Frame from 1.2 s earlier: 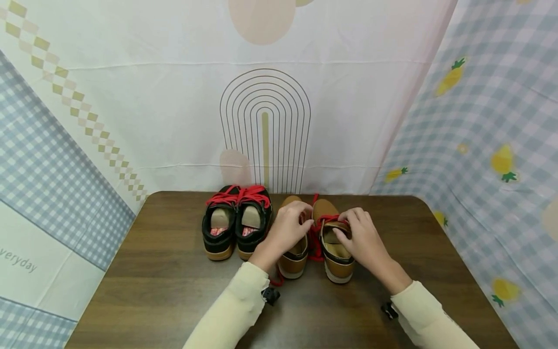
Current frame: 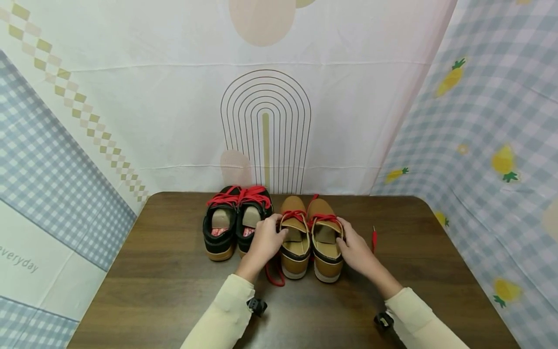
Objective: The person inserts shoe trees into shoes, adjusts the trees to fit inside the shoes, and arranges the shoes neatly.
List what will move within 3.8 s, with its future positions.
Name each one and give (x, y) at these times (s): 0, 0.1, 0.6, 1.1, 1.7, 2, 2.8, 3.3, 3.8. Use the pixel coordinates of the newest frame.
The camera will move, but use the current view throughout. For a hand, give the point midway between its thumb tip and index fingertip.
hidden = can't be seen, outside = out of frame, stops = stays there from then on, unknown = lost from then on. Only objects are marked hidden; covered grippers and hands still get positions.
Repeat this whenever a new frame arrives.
tan shoe with red laces: (295, 238) (295, 238) (295, 237) (295, 237) (295, 230) stops
tan shoe with red laces: (325, 240) (325, 241) (325, 240) (325, 239) (324, 231) stops
right hand: (339, 226) (339, 226) (340, 226) (340, 229) (339, 220) (336, 216) stops

